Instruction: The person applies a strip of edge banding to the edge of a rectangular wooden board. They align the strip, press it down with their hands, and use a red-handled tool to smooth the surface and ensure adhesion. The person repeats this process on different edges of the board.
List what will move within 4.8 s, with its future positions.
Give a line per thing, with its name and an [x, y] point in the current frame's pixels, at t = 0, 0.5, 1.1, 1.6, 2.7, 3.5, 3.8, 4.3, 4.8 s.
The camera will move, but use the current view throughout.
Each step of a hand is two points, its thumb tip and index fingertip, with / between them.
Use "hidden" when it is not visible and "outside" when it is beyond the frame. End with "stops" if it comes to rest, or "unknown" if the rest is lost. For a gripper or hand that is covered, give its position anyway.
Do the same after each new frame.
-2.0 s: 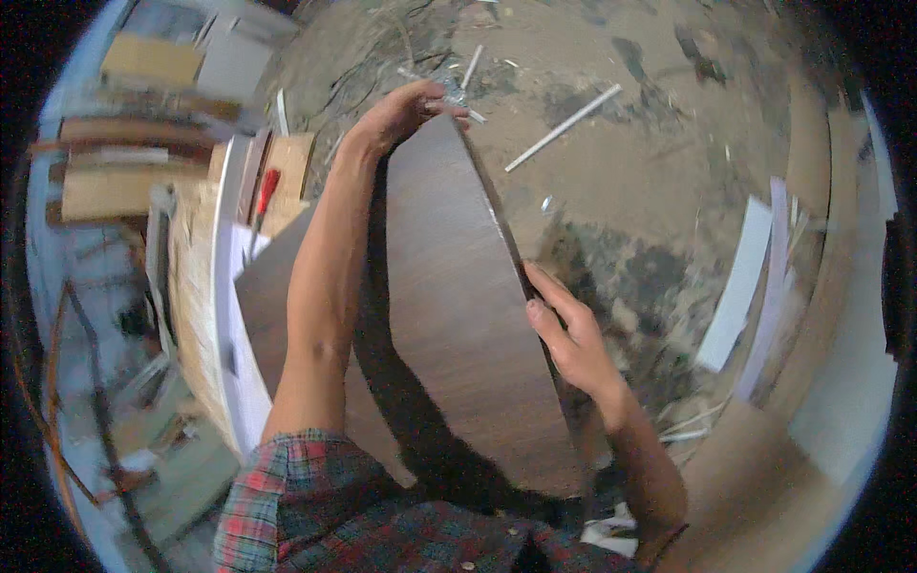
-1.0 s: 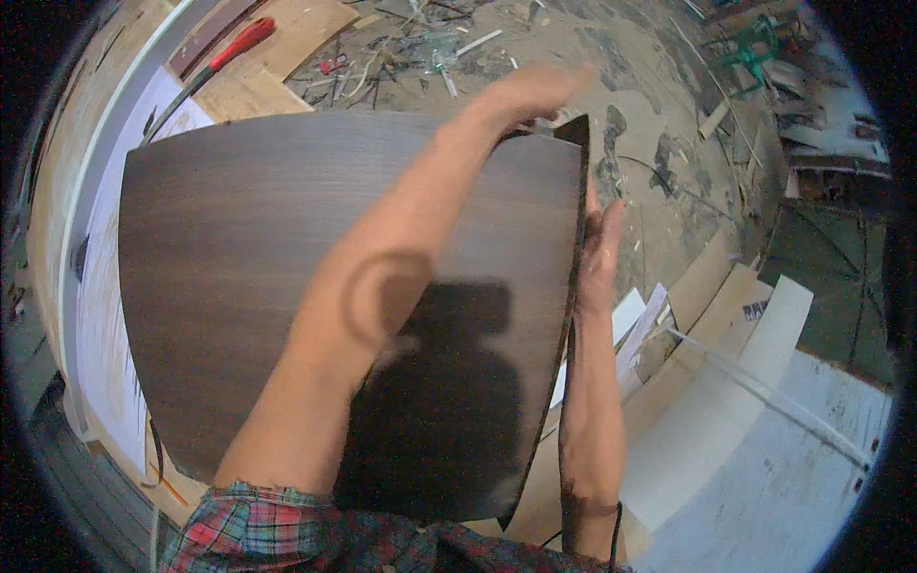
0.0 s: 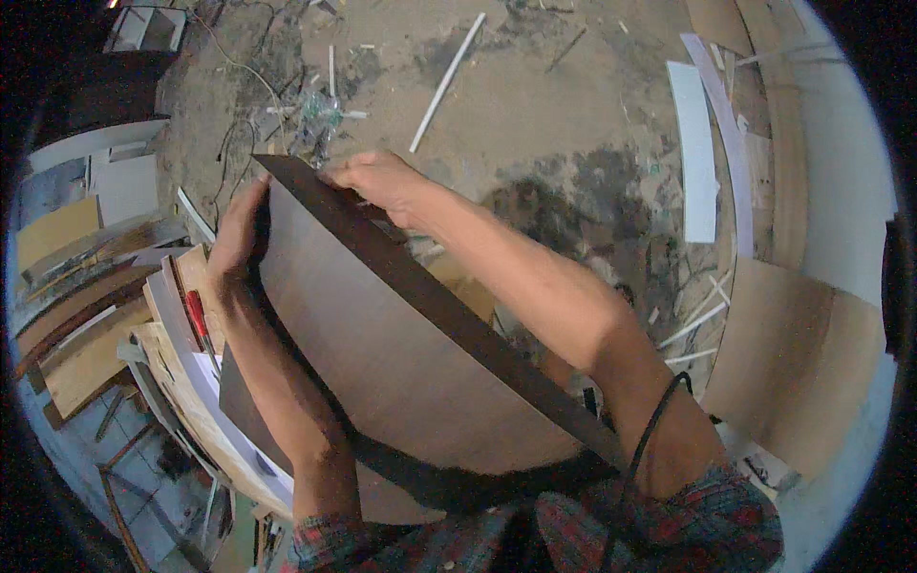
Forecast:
dark brown wooden board: [365, 380] [361, 377] [308, 425] [382, 386] [406, 514] [332, 457] [294, 449] [330, 405] [310, 430]
dark edge banding strip: [423, 294] [443, 278] [454, 260] [467, 292] [467, 292] [467, 292] [467, 292] [507, 282] [485, 302]
red-handled metal file: [205, 338] [205, 338] [205, 338] [205, 338] [205, 338] [205, 338] [205, 338] [205, 300] [246, 349]
left hand: [266, 173]/[288, 186] [274, 163]/[291, 204] [295, 145]/[318, 159] [312, 147]/[327, 132] [610, 423]/[571, 424] [503, 340]/[431, 347] [434, 311]/[386, 349] [504, 330]/[491, 292] [488, 307]/[459, 294]
right hand: [324, 175]/[322, 187] [403, 282]/[381, 241] [342, 185]/[327, 171] [643, 407]/[606, 356] [786, 251]/[765, 231] [447, 120]/[444, 129] [317, 80]/[326, 88] [181, 293]/[180, 295] [225, 338]/[222, 339]

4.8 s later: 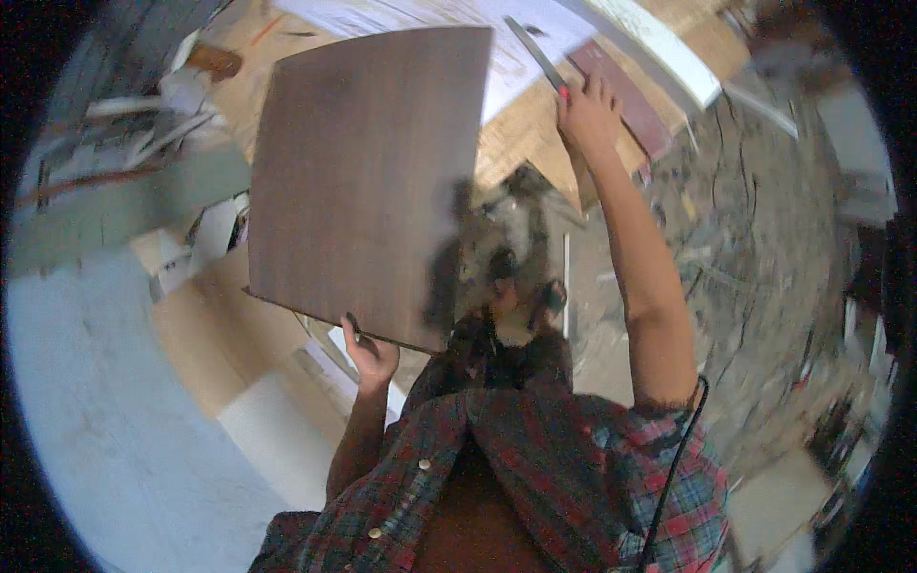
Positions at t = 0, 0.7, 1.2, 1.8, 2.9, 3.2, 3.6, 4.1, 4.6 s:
dark brown wooden board: [365, 179] [398, 161] [408, 146] [416, 137] [412, 180] stops
dark edge banding strip: [344, 325] [364, 297] [357, 285] [354, 280] [349, 310] stops
red-handled metal file: [553, 76] [651, 302] [532, 358] [533, 341] [404, 376] [464, 365] [424, 386] [295, 352] [241, 314]
left hand: [344, 319]/[367, 300] [367, 295]/[384, 278] [360, 277]/[368, 271] [359, 277]/[381, 263] [260, 267]/[265, 256] [263, 236]/[264, 212] [351, 242]/[375, 226] [351, 245]/[373, 231] [360, 247]/[381, 232]
right hand: [563, 97]/[574, 85] [639, 301]/[638, 303] [525, 343]/[528, 356] [519, 331]/[522, 338] [390, 393]/[397, 394] [481, 369]/[479, 360] [438, 361]/[428, 350] [302, 322]/[302, 322] [245, 287]/[250, 293]

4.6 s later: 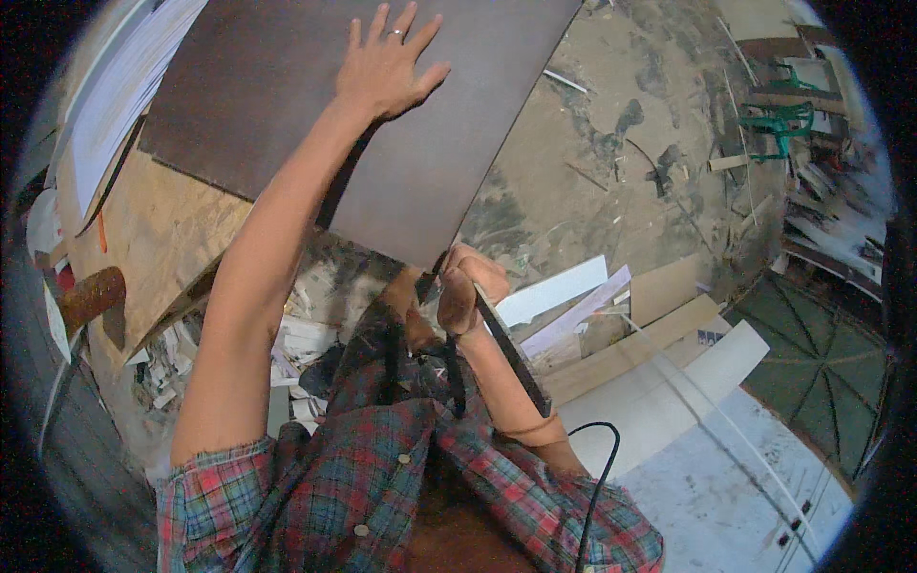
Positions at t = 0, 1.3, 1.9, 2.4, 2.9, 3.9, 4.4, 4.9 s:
red-handled metal file: [490, 322] [653, 23] outside [641, 25] [544, 245] [600, 41] [591, 42] [602, 30]
left hand: [442, 63]/[438, 15] [441, 98]/[442, 41] [442, 94]/[441, 40] [433, 87]/[442, 31] [577, 24]/outside [569, 2]/outside outside outside
right hand: [450, 268]/[458, 287] [608, 8]/[603, 31] outside [655, 7]/[658, 12] [549, 234]/[535, 241] [576, 36]/[571, 54] [578, 37]/[570, 60] [574, 32]/[578, 47]

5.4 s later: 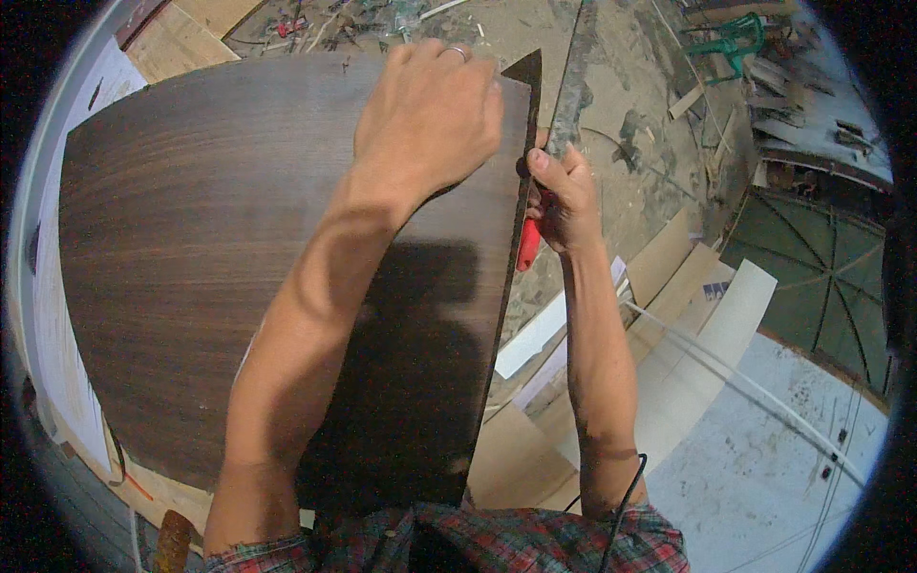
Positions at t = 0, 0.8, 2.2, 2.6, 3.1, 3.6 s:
red-handled metal file: [562, 136] [537, 129] outside [532, 239] [442, 538] [507, 443]
left hand: [491, 88]/[482, 72] [491, 89]/[483, 71] [449, 70]/[420, 64] [449, 51]/[417, 45] [453, 41]/[418, 32] [446, 292]/[434, 199]
right hand: [533, 152]/[524, 148] [497, 154]/[508, 156] [614, 11]/outside [519, 281]/[501, 271] [447, 529]/[441, 513] [498, 456]/[500, 443]

